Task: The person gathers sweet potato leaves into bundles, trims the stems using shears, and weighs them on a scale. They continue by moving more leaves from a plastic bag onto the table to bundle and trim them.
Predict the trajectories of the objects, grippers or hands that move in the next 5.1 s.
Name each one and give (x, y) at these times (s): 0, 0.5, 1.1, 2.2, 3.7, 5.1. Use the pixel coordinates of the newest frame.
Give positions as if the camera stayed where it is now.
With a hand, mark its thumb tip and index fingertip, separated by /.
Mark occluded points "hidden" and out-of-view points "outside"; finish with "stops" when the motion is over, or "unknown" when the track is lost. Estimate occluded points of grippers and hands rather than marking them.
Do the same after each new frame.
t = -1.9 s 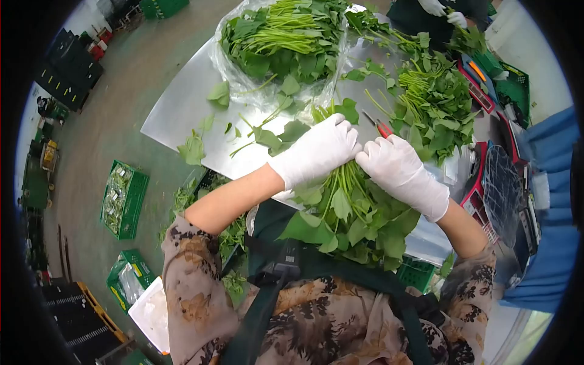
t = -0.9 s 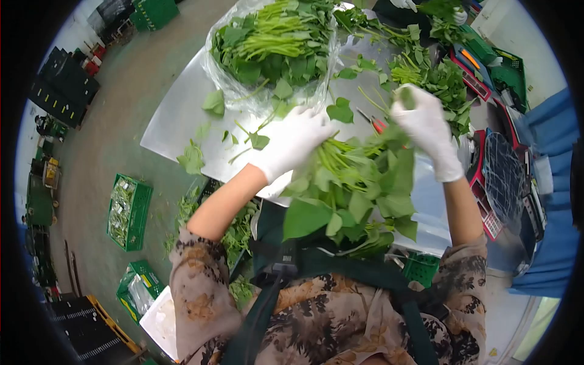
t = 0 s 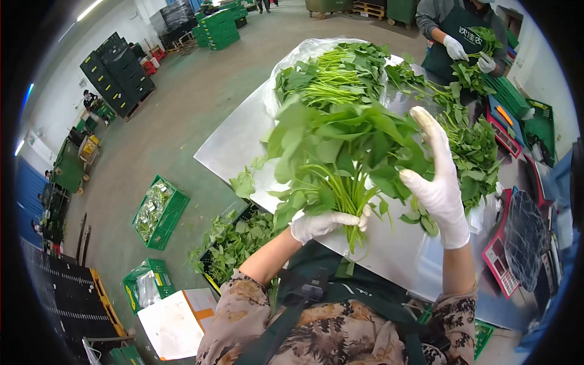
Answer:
small bundle of sweet potato leaves: (342, 164) (356, 166) (384, 176) (420, 194) (397, 251) (535, 232)
left hand: (358, 222)/(366, 214) (368, 221)/(381, 209) (379, 217)/(383, 217) (381, 172)/(392, 205) (448, 230)/(451, 199) (502, 235)/(512, 230)
right hand: (398, 172)/(417, 115) (434, 161)/(437, 142) (387, 231)/(370, 207) (414, 181)/(411, 171) (406, 236)/(410, 198) (525, 230)/(527, 219)

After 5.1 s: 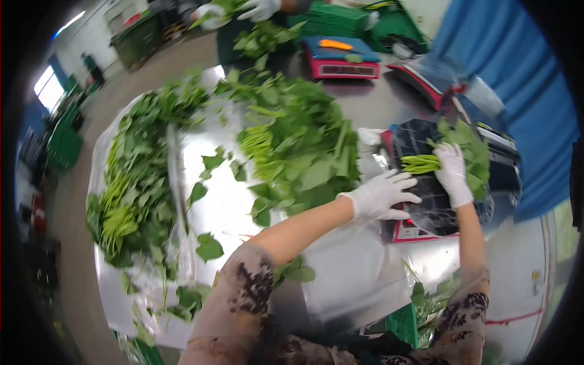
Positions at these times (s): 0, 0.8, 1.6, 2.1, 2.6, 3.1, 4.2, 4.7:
thick bundle of sweet potato leaves: hidden hidden (91, 253) (100, 227) (109, 252) (104, 241) (74, 285) outside
red-handled knife: (255, 250) (255, 250) (227, 257) (222, 254) (220, 256) (218, 256) (219, 263) hidden
left hand: (406, 218)/(418, 199) (258, 281)/(249, 250) (129, 278)/(93, 245) (122, 236)/(102, 192) (133, 257)/(116, 228) (123, 242)/(109, 209) (59, 271)/(49, 268) (116, 360)/(101, 340)
right hand: (440, 165)/(435, 152) (307, 205)/(295, 189) (227, 259)/(235, 246) (228, 262)/(230, 246) (229, 262)/(232, 247) (229, 261)/(232, 246) (230, 262)/(233, 244) (139, 348)/(116, 322)

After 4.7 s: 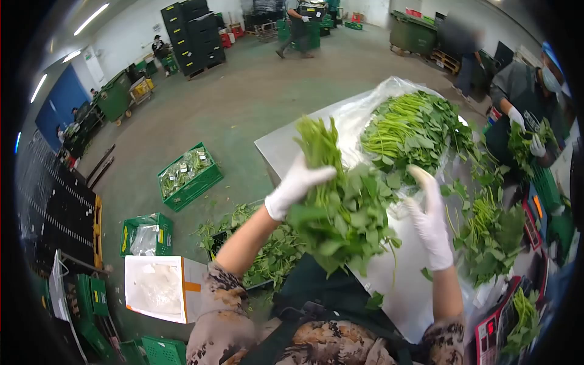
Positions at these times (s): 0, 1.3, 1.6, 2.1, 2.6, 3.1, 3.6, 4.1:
thick bundle of sweet potato leaves: (338, 201) (332, 252) (326, 249) (324, 247) (332, 257) (332, 248) (268, 215) (263, 249)
left hand: (332, 168)/(329, 144) (348, 237)/(341, 199) (348, 238)/(340, 197) (345, 229)/(340, 201) (350, 246)/(346, 207) (337, 235)/(332, 212) (256, 199)/(247, 175) (262, 238)/(259, 217)
right hand: (404, 201)/(415, 173) (326, 219)/(330, 174) (323, 213)/(323, 183) (315, 215)/(325, 174) (324, 213)/(336, 185) (373, 220)/(384, 188) (419, 259)/(427, 256) (433, 258)/(445, 251)

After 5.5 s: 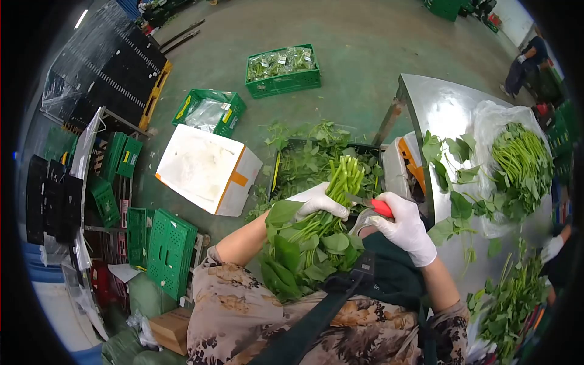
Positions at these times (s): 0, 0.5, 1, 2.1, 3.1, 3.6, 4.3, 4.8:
thick bundle of sweet potato leaves: (315, 233) (315, 234) (311, 232) (317, 239) (398, 197) (461, 219) (479, 270) (490, 283)
red-handled knife: (376, 206) (366, 204) (366, 198) (376, 202) (473, 271) (470, 284) (473, 296) (473, 296)
left hand: (346, 216)/(355, 203) (344, 222)/(349, 210) (346, 215)/(350, 200) (358, 222)/(361, 199) (406, 178)/(402, 155) (475, 205)/(485, 179) (502, 275)/(521, 253) (501, 286)/(522, 268)
right hand: (370, 217)/(378, 202) (362, 210)/(372, 205) (364, 205)/(373, 199) (373, 210)/(382, 202) (472, 271)/(475, 278) (473, 285)/(484, 283) (452, 274)/(492, 228) (471, 268)/(509, 244)

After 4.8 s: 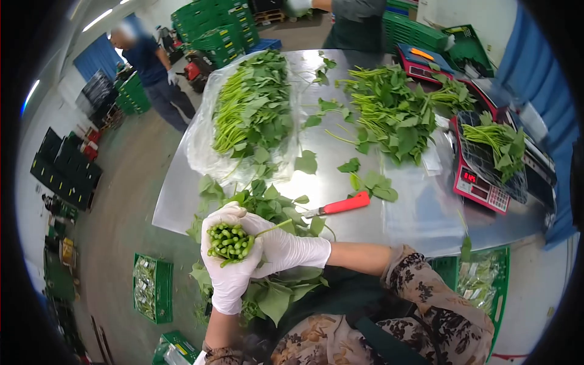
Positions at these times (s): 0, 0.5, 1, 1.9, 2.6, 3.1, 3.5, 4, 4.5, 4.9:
thick bundle of sweet potato leaves: (255, 255) (331, 137) (306, 146) (314, 157) (321, 151) (267, 175) (215, 209) (144, 205) (170, 188) (170, 188)
loose leafy scraps: (263, 217) (263, 217) (261, 223) (207, 257) hidden hidden hidden hidden hidden hidden
left hand: (259, 242)/(235, 220) (273, 208)/(237, 163) (262, 203)/(237, 176) (205, 277)/(200, 274) (248, 190)/(230, 177) (202, 236)/(173, 218) (225, 194)/(210, 182) (129, 204)/(120, 198) (194, 180)/(191, 172) (197, 180)/(194, 172)
right hand: (243, 271)/(225, 224) (326, 146)/(330, 108) (308, 139)/(310, 117) (325, 140)/(326, 121) (335, 141)/(336, 117) (277, 161)/(277, 135) (217, 219)/(206, 185) (223, 170)/(218, 149) (269, 184)/(256, 159) (288, 165)/(284, 156)

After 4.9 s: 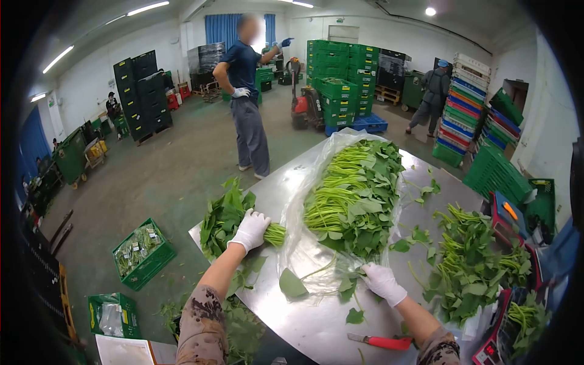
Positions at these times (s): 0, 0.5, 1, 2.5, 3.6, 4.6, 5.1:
clear plastic bag of greens: (345, 203) (351, 207) (364, 223) stops
left hand: (264, 233)/(266, 224) (262, 232)/(264, 222) (264, 233)/(268, 223) (322, 273)/(318, 250) stops
right hand: (360, 279)/(360, 268) (394, 290)/(393, 285) (418, 319)/(421, 315) (378, 270)/(367, 222) (376, 253)/(362, 220) (377, 261)/(364, 231) (374, 256)/(361, 225)

